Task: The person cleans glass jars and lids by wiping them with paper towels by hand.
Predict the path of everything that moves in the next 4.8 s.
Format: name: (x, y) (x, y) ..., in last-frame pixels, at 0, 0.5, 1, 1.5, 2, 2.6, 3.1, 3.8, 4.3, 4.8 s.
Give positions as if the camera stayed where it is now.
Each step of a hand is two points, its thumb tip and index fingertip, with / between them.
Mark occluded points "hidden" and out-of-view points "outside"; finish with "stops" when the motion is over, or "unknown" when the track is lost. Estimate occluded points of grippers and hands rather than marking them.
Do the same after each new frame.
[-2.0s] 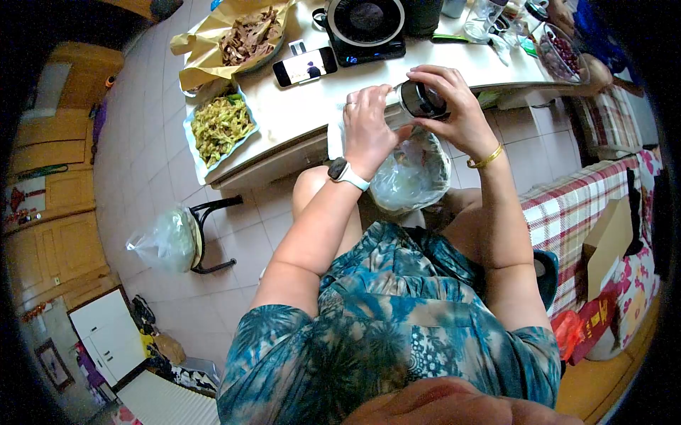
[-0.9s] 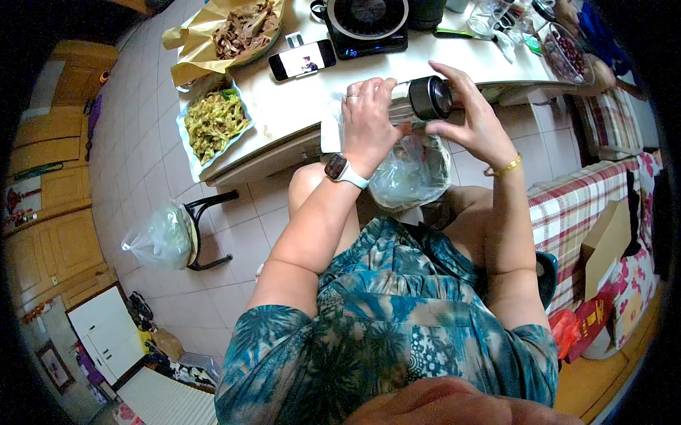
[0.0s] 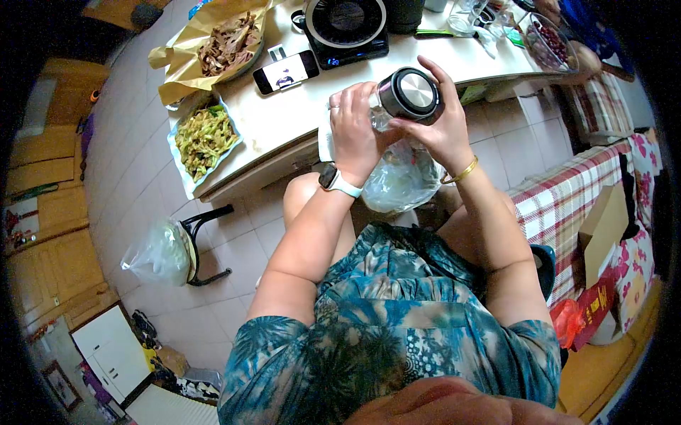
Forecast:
glass bottle with black and silver lid: (396, 102) (449, 66) (450, 5) (444, 2) (439, 2) stops
clear glass bottle without lid: hidden hidden hidden hidden hidden hidden hidden hidden (381, 112) (361, 115)
white paper towel: (326, 134) (336, 137) (359, 123) (359, 124) (358, 122) (365, 115) (362, 110) (358, 108) (316, 154) (369, 156)
left hand: (398, 125)/(378, 86) (412, 123)/(372, 79) (400, 118)/(385, 92) (398, 120)/(387, 96) (386, 117)/(383, 95) (378, 116)/(381, 95) (367, 110)/(372, 98) (352, 100)/(359, 90) (399, 160)/(372, 114) (378, 150)/(378, 121)
right hand: (388, 124)/(418, 63) (441, 72)/(466, 45) (436, 0)/outside outside outside outside outside unknown

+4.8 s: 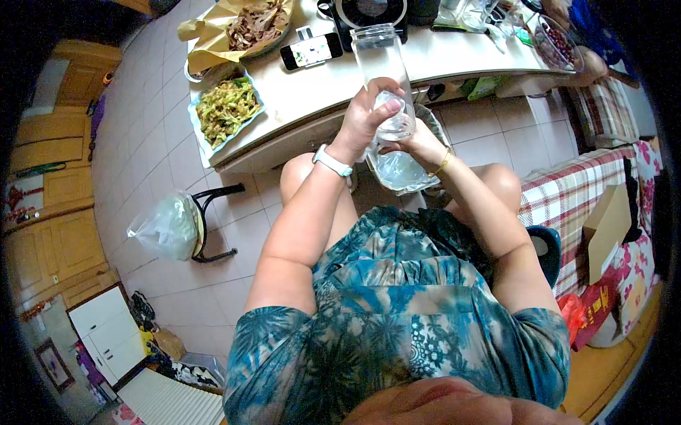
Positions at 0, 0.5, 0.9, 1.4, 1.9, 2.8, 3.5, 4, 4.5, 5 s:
clear glass bottle without lid: (383, 79) (391, 123) (389, 129) (393, 114) (399, 108) (392, 99) (369, 80) (389, 86) (389, 92) (395, 84)
white paper towel: (389, 119) (451, 86) (430, 102) (403, 100) (404, 95) (430, 93) (482, 84) (433, 76) (430, 87) (436, 76)
left hand: (399, 106)/(398, 87) (374, 144)/(370, 117) (369, 146)/(365, 122) (388, 136)/(380, 113) (391, 134)/(381, 107) (374, 120)/(363, 75) (321, 73)/(343, 88) (343, 77)/(361, 96) (348, 83)/(361, 100) (336, 80)/(366, 88)
right hand: (386, 142)/(379, 129) (461, 86)/(464, 75) (439, 102)/(436, 89) (403, 113)/(396, 97) (403, 116)/(393, 104) (429, 101)/(425, 91) (471, 77)/(475, 73) (442, 81)/(439, 72) (424, 92)/(434, 87) (435, 69)/(434, 60)

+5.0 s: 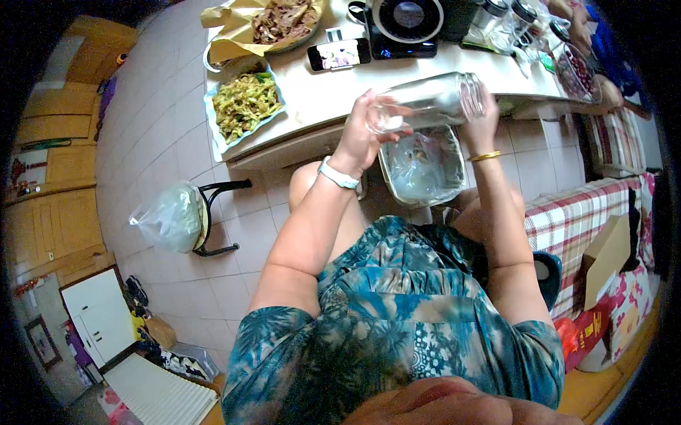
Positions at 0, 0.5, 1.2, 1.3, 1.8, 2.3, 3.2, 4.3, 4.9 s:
clear glass bottle without lid: (428, 102) (432, 137) (436, 141) (435, 141) (422, 140) (373, 154) (384, 129) (415, 100) (418, 102)
white paper towel: (466, 98) (357, 76) hidden hidden hidden hidden (359, 75) (446, 78) (418, 98)
smartphone: (339, 54) (339, 54) (337, 54) (337, 54) (331, 52) (333, 36) (331, 41) stops
left hand: (369, 91)/(397, 102) (375, 94)/(413, 110) (383, 101)/(414, 113) (383, 104)/(413, 113) (366, 95)/(399, 107) (309, 104)/(360, 100) (322, 106)/(355, 94) (380, 88)/(384, 95) (407, 108)/(386, 90)
right hand: (466, 90)/(466, 81) (363, 75)/(356, 62) (356, 52)/(348, 35) (355, 50)/(348, 34) (348, 57)/(353, 43) (321, 56)/(354, 46) (363, 61)/(365, 55) (456, 97)/(457, 80) (425, 106)/(422, 95)

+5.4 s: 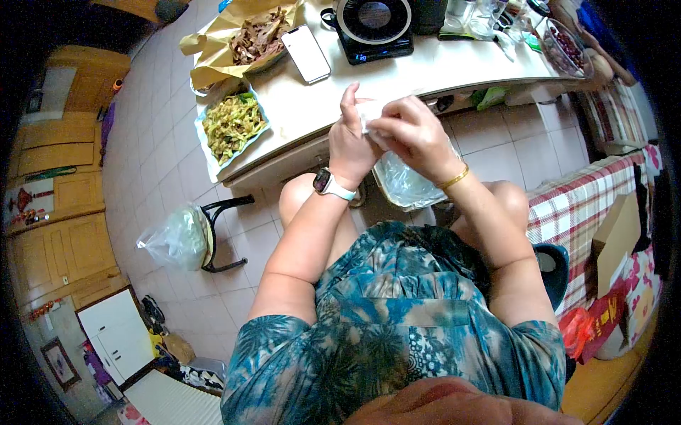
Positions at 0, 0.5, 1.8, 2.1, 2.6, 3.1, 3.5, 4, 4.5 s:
clear glass bottle without lid: (381, 122) (394, 128) (356, 96) (349, 94) (329, 108) (358, 118) (357, 115) stops
white paper towel: (371, 115) (400, 109) (395, 125) (402, 116) (396, 112) hidden hidden hidden hidden
left hand: (396, 126)/(354, 85) (411, 142)/(371, 86) (329, 91)/(353, 91) (329, 91)/(352, 85) (288, 106)/(333, 96) (324, 97)/(377, 99) (325, 97)/(378, 99) (319, 97)/(376, 98) (314, 94)/(374, 96)
right hand: (388, 132)/(383, 118) (412, 111)/(408, 101) (394, 128)/(395, 116) (394, 118)/(391, 106) (390, 105)/(400, 100) (336, 83)/(321, 68) (338, 78)/(315, 62) (334, 79)/(308, 60) (330, 73)/(305, 46)

